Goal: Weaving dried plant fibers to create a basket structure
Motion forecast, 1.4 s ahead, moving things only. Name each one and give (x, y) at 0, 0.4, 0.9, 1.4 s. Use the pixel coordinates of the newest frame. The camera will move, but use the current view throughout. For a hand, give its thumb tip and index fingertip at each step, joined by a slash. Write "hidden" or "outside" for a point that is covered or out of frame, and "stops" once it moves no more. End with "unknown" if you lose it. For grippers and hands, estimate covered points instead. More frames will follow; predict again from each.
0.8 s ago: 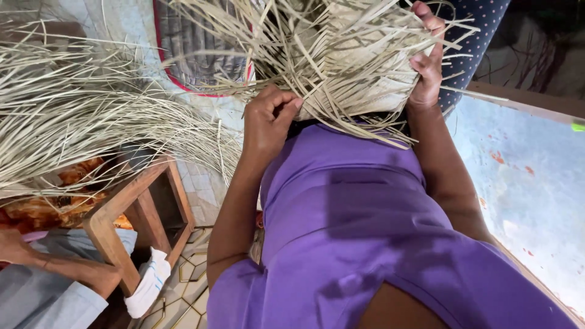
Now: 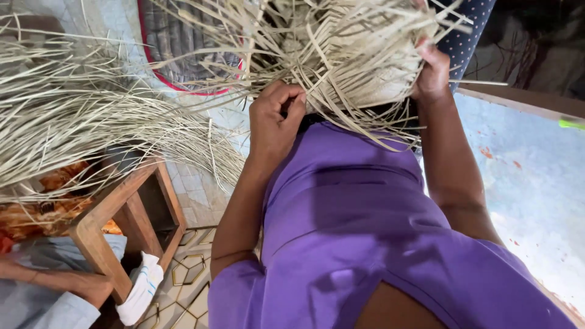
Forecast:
partly woven straw basket: (352, 50) (377, 37) (380, 27) (373, 27)
left hand: (303, 99)/(306, 100) (317, 94)/(331, 84) (331, 79)/(335, 72) (324, 70)/(332, 70)
right hand: (422, 51)/(412, 7) (433, 49)/(435, 46) (514, 116)/(492, 96) (353, 99)/(364, 106)

